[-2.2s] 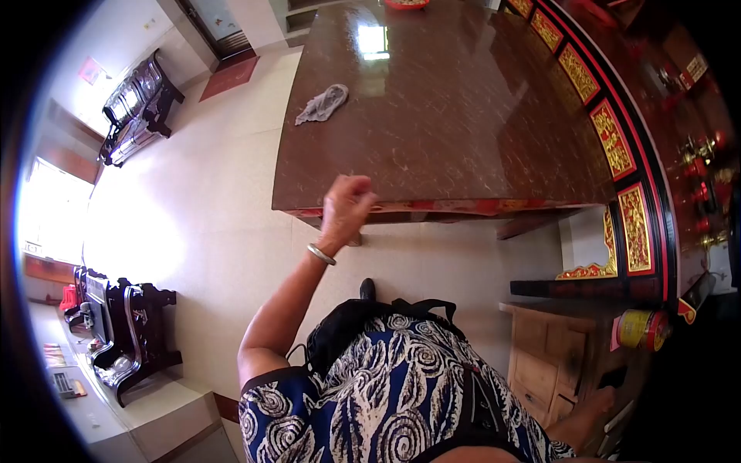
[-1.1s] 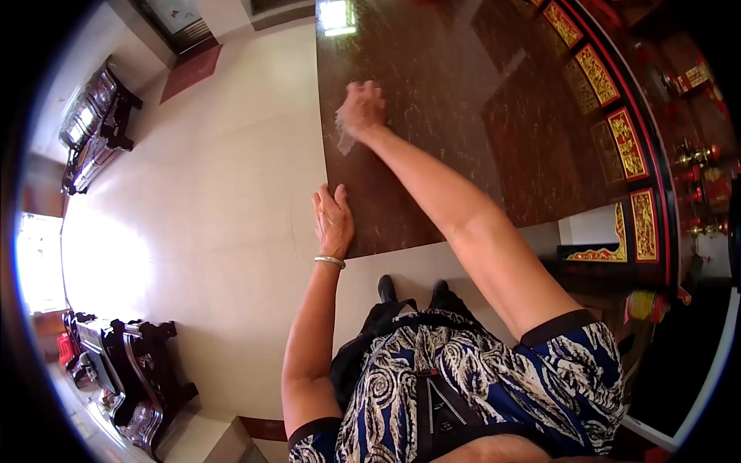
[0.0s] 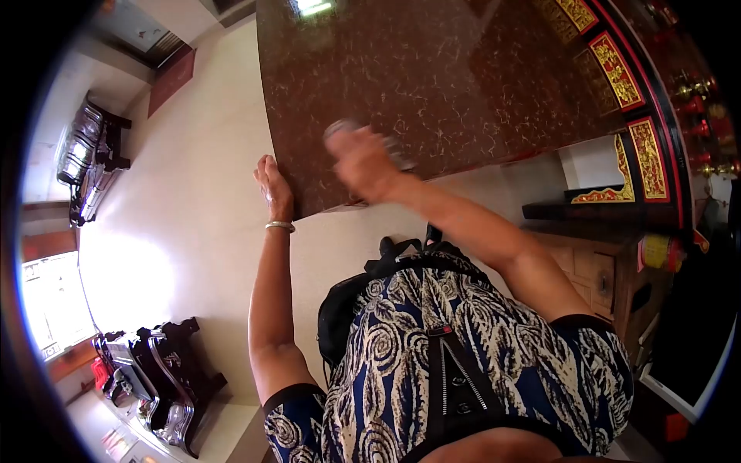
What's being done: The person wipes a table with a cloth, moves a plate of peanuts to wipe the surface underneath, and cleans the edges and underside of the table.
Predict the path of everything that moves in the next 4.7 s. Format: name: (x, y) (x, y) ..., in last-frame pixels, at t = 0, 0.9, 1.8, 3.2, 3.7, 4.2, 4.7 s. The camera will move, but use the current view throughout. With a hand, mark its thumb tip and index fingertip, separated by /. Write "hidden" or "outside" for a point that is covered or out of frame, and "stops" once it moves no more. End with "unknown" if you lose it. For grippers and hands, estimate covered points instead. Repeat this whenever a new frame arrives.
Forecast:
gray cloth: (359, 139) (487, 67) (572, 72) (464, 16) (385, 5) (569, 40) (341, 23)
left hand: (272, 157)/(269, 154) (238, 213)/(246, 209) (304, 117)/(273, 115) (299, 119)/(272, 115) stops
right hand: (345, 163)/(342, 147) (454, 82)/(467, 70) (543, 58)/(559, 61) (430, 27)/(446, 18) (357, 21)/(368, 1) (539, 20)/(556, 27) (319, 47)/(324, 26)

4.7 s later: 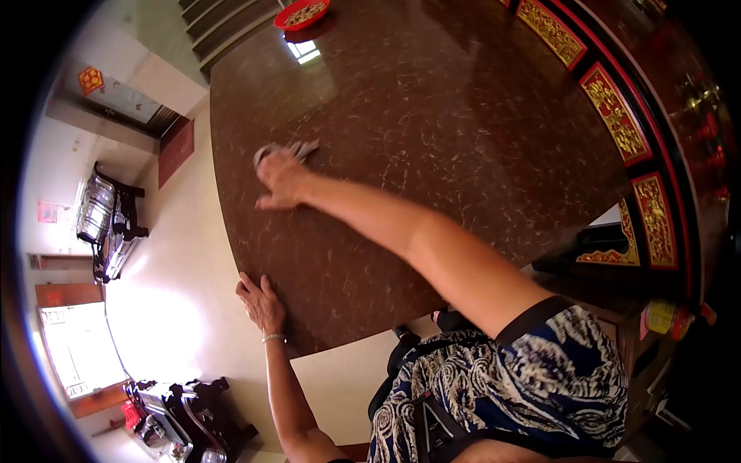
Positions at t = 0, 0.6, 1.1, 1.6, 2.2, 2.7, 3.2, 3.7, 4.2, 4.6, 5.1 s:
gray cloth: (284, 153) (504, 54) (545, 89) (362, 201) (605, 157) (371, 300) (614, 192) (447, 291) (374, 322) (568, 235) (513, 216)
left hand: (262, 278)/(240, 273) (263, 279)/(241, 272) (262, 277)/(241, 273) (264, 277)/(242, 273) (262, 276)/(240, 271) (263, 277)/(242, 271) (266, 276)/(246, 272) (267, 277)/(247, 273) (274, 277)/(250, 274) (279, 279)/(256, 276) (313, 242)/(287, 232)
right hand: (262, 201)/(265, 166) (469, 61)/(487, 46) (504, 94)/(528, 83) (348, 254)/(344, 208) (569, 152)/(589, 141) (372, 352)/(357, 314) (589, 195)/(605, 179) (421, 343)/(428, 306) (367, 364)/(353, 342) (537, 256)/(555, 232) (493, 263)/(496, 222)

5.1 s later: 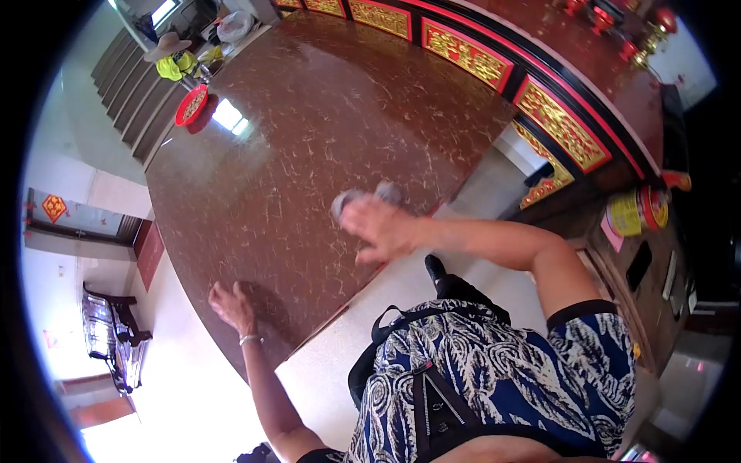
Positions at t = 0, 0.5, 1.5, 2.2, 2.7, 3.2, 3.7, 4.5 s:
gray cloth: (361, 200) (378, 53) (322, 54) (401, 39) (470, 77) (507, 103) (468, 144) (420, 147)
left hand: (235, 284)/(216, 283) (257, 236)/(232, 243) (256, 236)/(231, 239) (257, 235)/(233, 241) (262, 236)/(238, 244) stops
right hand: (362, 248)/(346, 212) (355, 75)/(362, 54) (300, 76)/(307, 54) (372, 55)/(391, 36) (441, 92)/(458, 70) (485, 113)/(498, 101) (462, 159)/(460, 148) (462, 103)/(456, 105)

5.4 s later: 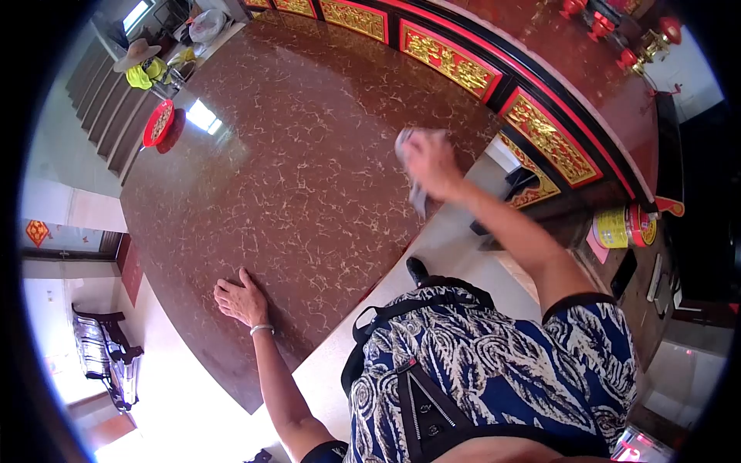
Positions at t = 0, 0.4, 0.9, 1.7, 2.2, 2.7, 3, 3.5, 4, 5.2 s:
gray cloth: (415, 160) (431, 102) (280, 209) (264, 124) (203, 185) (331, 47) (357, 53) (466, 120) (399, 76) (293, 251)
left hand: (242, 271)/(219, 280) (240, 271)/(216, 279) (236, 270)/(213, 279) (231, 268)/(206, 277) (230, 268)/(204, 276) (231, 269)/(203, 275) (229, 268)/(203, 276) (232, 271)/(207, 279) (231, 271)/(206, 280) (311, 381)/(304, 382)
right hand: (412, 161)/(409, 148) (421, 102)/(425, 84) (288, 231)/(276, 213) (259, 140)/(265, 129) (202, 200)/(198, 184) (320, 52)/(331, 39) (348, 57)/(357, 44) (455, 124)/(459, 100) (391, 84)/(392, 63) (308, 264)/(280, 257)

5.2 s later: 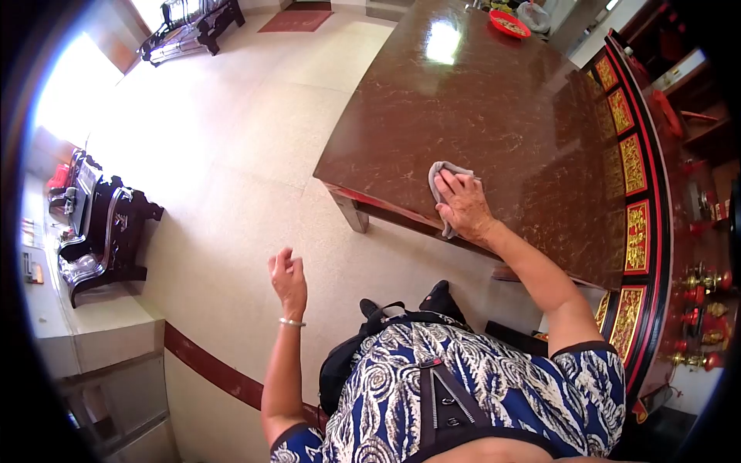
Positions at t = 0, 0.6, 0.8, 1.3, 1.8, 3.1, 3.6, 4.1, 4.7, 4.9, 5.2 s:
gray cloth: (445, 188) (465, 119) (473, 98) (490, 110) (539, 233) (533, 114) (577, 148) (622, 222) (638, 274) (619, 209) (598, 167)
left hand: (301, 259)/(295, 251) (346, 297)/(339, 289) (332, 290)/(324, 282) (347, 284)/(344, 277) (371, 269)/(367, 256) (441, 251)/(452, 244) (491, 250)/(504, 258) (530, 196)/(540, 206) (547, 157)/(544, 161) (524, 137)/(521, 146) (519, 99)/(511, 108)
right hand: (438, 208)/(435, 178) (454, 126)/(458, 103) (460, 103)/(468, 82) (474, 116)/(488, 100) (519, 244)/(538, 225) (508, 100)/(516, 109) (549, 143)/(570, 137) (606, 218)/(619, 221) (628, 264)/(636, 273) (610, 204)/(623, 210) (584, 166)/(599, 169)

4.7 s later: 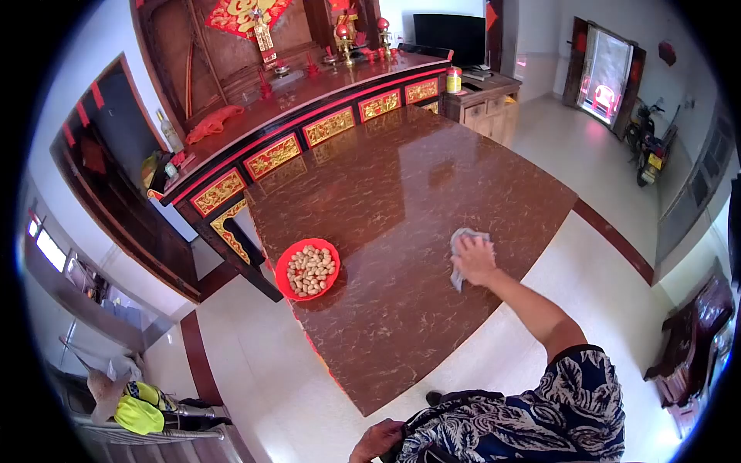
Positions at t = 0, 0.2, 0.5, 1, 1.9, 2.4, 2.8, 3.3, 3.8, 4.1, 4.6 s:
gray cloth: (465, 250) (411, 306) (367, 342) (365, 359) (359, 293) (358, 293) (358, 293) (358, 293) (358, 293) (358, 293) (317, 255)
red plate of peanuts: (308, 270) (308, 270) (308, 270) (308, 270) (308, 270) (308, 269) (316, 268) (366, 239) (430, 247) stops
left hand: (402, 430)/(405, 429) (367, 434)/(373, 430) (315, 437)/(326, 439) (296, 438)/(301, 439) (270, 360)/(277, 359) (269, 327)/(277, 323) (260, 324)/(267, 319) (264, 328)/(272, 322) (268, 329)/(275, 323) (268, 323)/(276, 316) (242, 304)/(250, 299)
right hand: (453, 264)/(459, 244) (402, 314)/(403, 291) (364, 354)/(361, 331) (362, 368)/(363, 346) (356, 302)/(360, 284) (341, 282)/(344, 284) (344, 278)/(345, 280) (392, 261)/(392, 258) (447, 265)/(449, 268) (395, 280)/(407, 278) (334, 253)/(340, 243)

